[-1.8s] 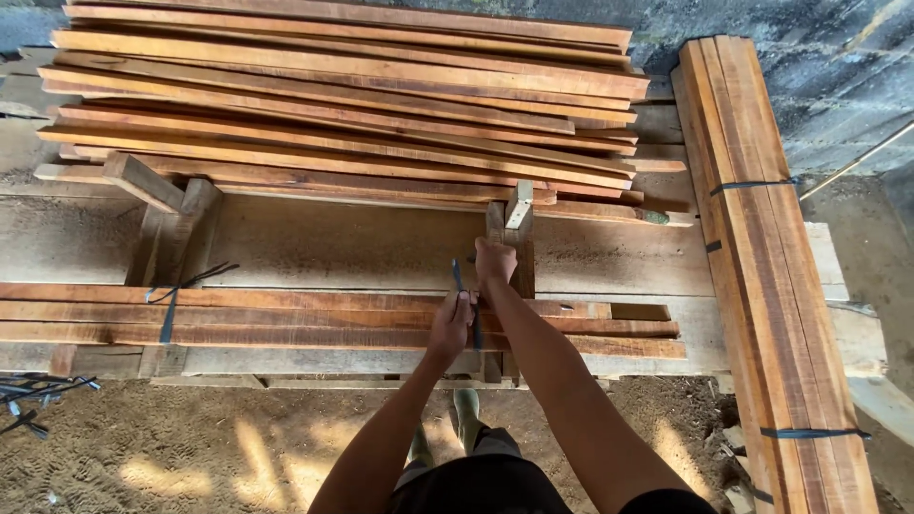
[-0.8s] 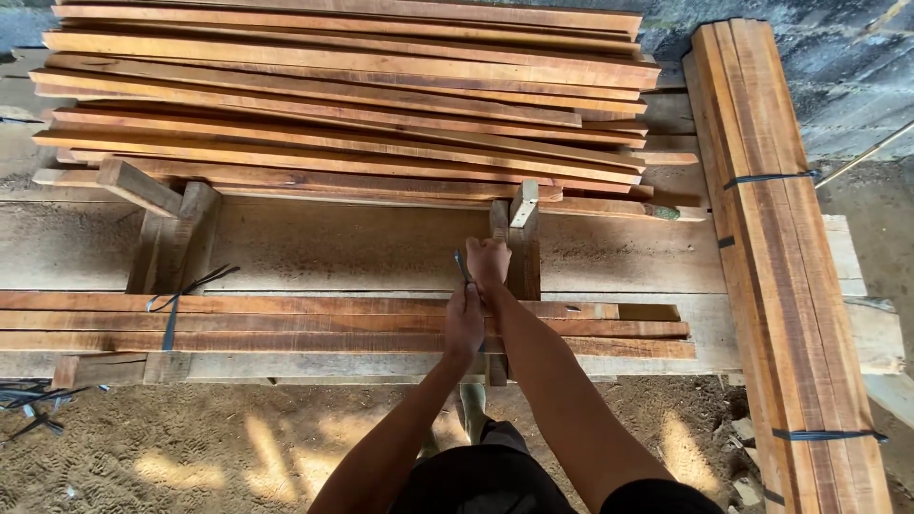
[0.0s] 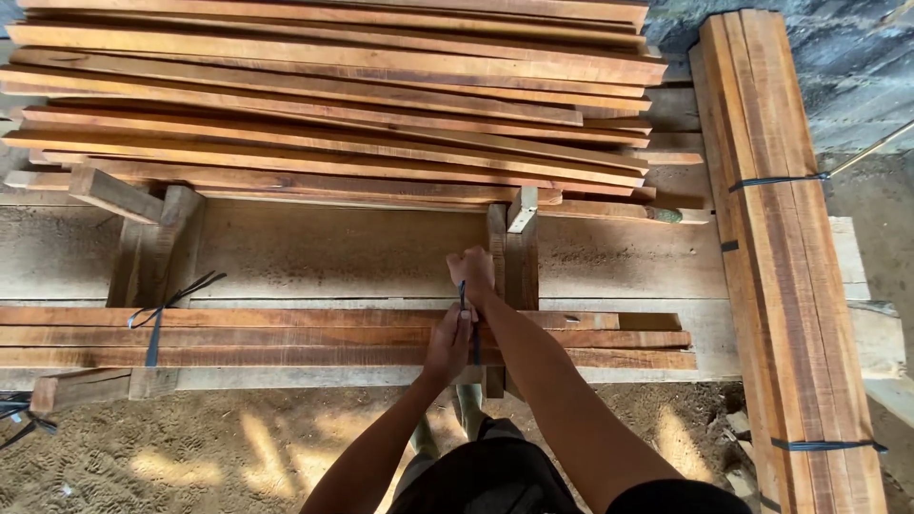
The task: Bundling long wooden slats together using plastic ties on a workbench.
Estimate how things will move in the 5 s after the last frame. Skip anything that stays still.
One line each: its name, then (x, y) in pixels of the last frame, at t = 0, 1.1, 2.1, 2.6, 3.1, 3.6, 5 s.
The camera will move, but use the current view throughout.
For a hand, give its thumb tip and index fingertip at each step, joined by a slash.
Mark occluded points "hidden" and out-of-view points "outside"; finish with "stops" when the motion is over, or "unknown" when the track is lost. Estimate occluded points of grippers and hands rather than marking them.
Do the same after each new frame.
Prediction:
left hand: (463, 309)/(476, 322) (460, 307)/(472, 319) (462, 295)/(476, 308) (469, 289)/(485, 303) (463, 304)/(476, 316) (463, 303)/(476, 317) (462, 303)/(458, 316)
right hand: (456, 258)/(463, 269) (449, 258)/(458, 271) (451, 257)/(462, 269) (464, 250)/(470, 265) (445, 268)/(457, 279) (460, 249)/(470, 264) (495, 333)/(474, 321)

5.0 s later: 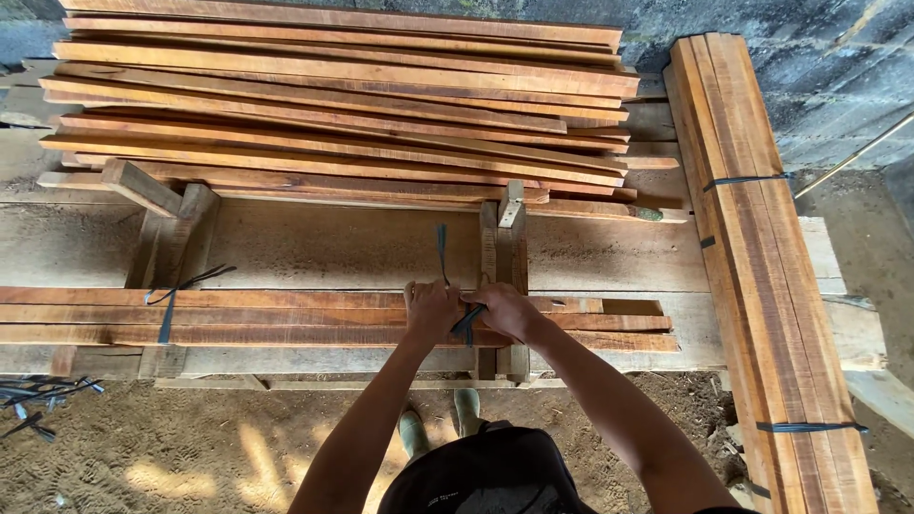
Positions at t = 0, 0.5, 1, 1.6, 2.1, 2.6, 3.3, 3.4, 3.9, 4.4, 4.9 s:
left hand: (454, 283)/(451, 298) (457, 274)/(457, 291) (467, 278)/(467, 274) (473, 287)/(467, 282) (473, 282)/(465, 279) (466, 288)/(455, 276) (463, 288)/(444, 285) (463, 287)/(443, 284) (459, 297)/(461, 289) (461, 294)/(458, 292) (461, 306)/(458, 305)
right hand: (485, 313)/(465, 302) (483, 309)/(465, 301) (495, 287)/(485, 289) (461, 248)/(454, 252) (477, 291)/(471, 273) (479, 292)/(468, 277) (471, 287)/(467, 283) (471, 295)/(467, 293) (468, 289)/(465, 290) (471, 287)/(467, 290) (476, 282)/(476, 279)

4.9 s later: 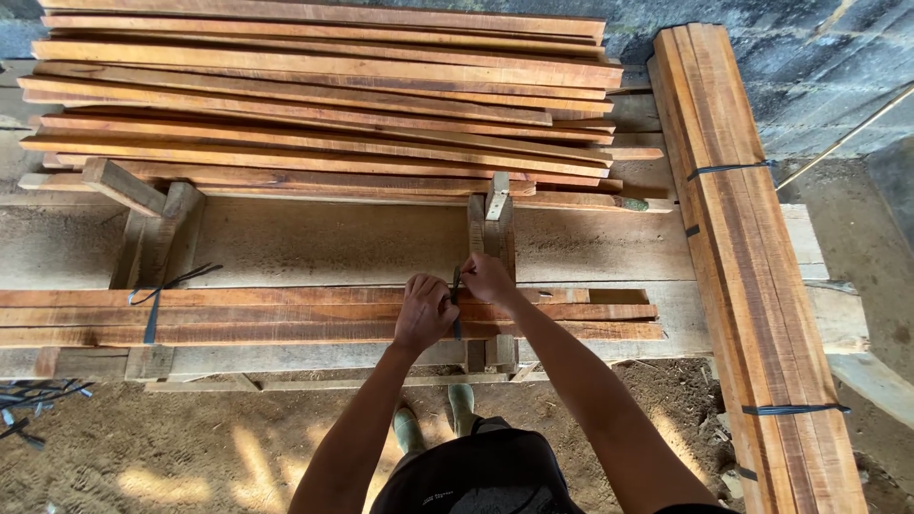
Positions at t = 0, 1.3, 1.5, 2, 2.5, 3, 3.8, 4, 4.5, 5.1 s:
bundle of wooden slats: (296, 316) (297, 311) (294, 310) (300, 309) (299, 313) (302, 317) (260, 326) (270, 322) (276, 305) (276, 279)
left hand: (449, 302)/(445, 301) (449, 300)/(449, 306) (450, 298)/(448, 309) (435, 294)/(447, 301) (366, 276)/(356, 289) (338, 295)/(324, 289) (205, 351)/(178, 294) (211, 351)/(190, 297) (208, 311)/(212, 276) (225, 284)/(187, 239)
right hand: (464, 278)/(463, 274) (447, 252)/(456, 259) (436, 250)/(447, 262) (445, 249)/(448, 256) (409, 255)/(424, 274) (374, 283)/(387, 289) (374, 358)/(393, 297) (381, 352)/(401, 293) (378, 324)/(404, 280) (358, 298)/(394, 252)

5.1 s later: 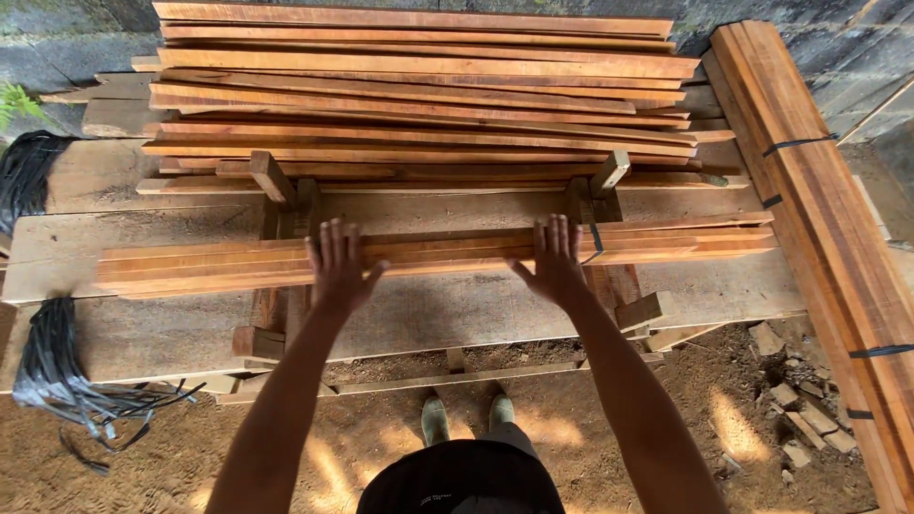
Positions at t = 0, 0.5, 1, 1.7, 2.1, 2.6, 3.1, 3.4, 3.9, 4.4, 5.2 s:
bundle of wooden slats: (440, 253) (451, 255) (448, 253) (448, 254) (449, 253) (454, 251) (457, 256) stops
left hand: (386, 263)/(354, 224) (415, 272)/(420, 234) (372, 277)/(352, 238) (369, 283)/(351, 246) (369, 283)/(351, 247) (452, 274)/(433, 224) (542, 269)/(534, 225) stops
right hand: (510, 265)/(539, 221) (486, 276)/(478, 234) (532, 263)/(548, 222) (537, 270)/(548, 231) (538, 269)/(549, 231) (537, 269)/(544, 225) (563, 259)/(545, 226) (624, 260)/(616, 219) (668, 262)/(669, 224) (690, 260)/(669, 223) (668, 262)/(676, 226)

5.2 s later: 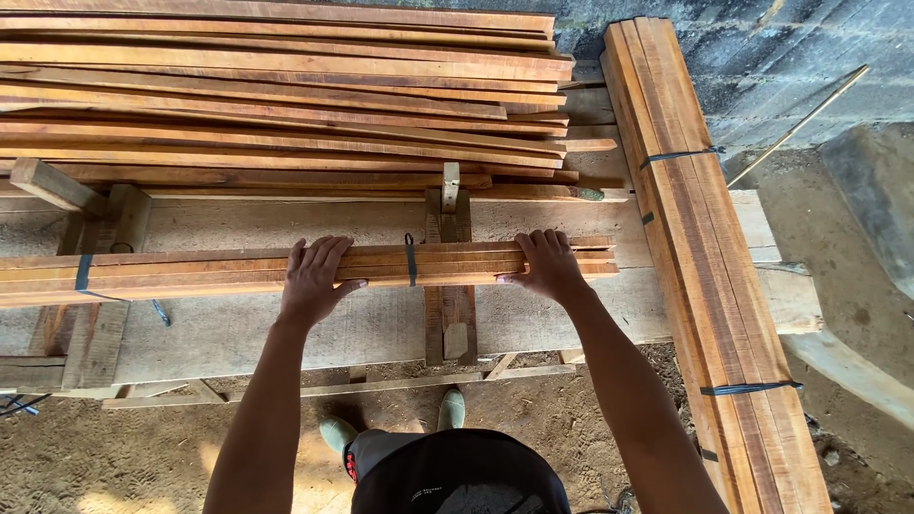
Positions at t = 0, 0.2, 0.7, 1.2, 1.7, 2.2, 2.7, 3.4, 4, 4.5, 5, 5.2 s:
bundle of wooden slats: (238, 271) (238, 269) (240, 271) (274, 263) (261, 276) (265, 275) (264, 275) (210, 276) (175, 277) (227, 273) (192, 272) (200, 271)
left hand: (363, 284)/(351, 241) (364, 284)/(352, 240) (367, 286)/(352, 238) (297, 285)/(303, 246) (165, 305)/(139, 250) (171, 302)/(144, 248) (174, 303)/(159, 251) outside outside outside outside outside
right hand: (505, 281)/(518, 241) (507, 281)/(522, 242) (436, 297)/(445, 240) (335, 291)/(348, 237) (314, 296)/(335, 254) (318, 297)/(339, 255) (278, 300)/(305, 257) (141, 299)/(160, 250) (135, 300)/(176, 252) (132, 300)/(171, 249) (105, 297)/(151, 243) (50, 310)/(79, 247)

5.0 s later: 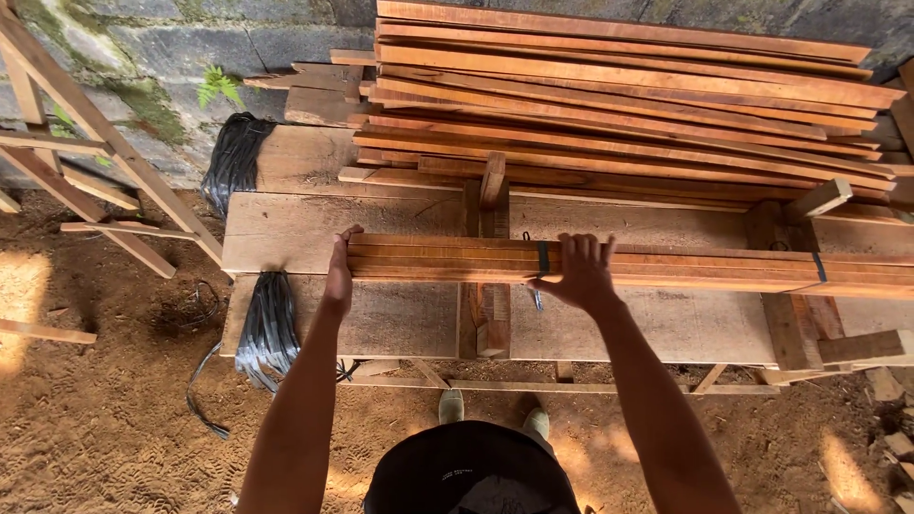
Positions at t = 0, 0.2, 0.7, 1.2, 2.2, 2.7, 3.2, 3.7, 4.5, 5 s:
left hand: (333, 235)/(357, 225) (332, 233)/(361, 228) (346, 231)/(360, 229) (356, 233)/(357, 233) (569, 269)/(542, 240) (635, 288)/(611, 241) (622, 292)/(601, 250) (624, 294)/(603, 254) (642, 288)/(616, 251) (616, 268)/(598, 243)
right hand: (529, 283)/(562, 237) (485, 290)/(508, 236) (475, 278)/(484, 240) (468, 280)/(486, 241) (610, 290)/(616, 240) (693, 296)/(702, 246) (731, 298)/(746, 252) (727, 302)/(736, 262) (741, 298)/(737, 262) (728, 282)/(725, 255)

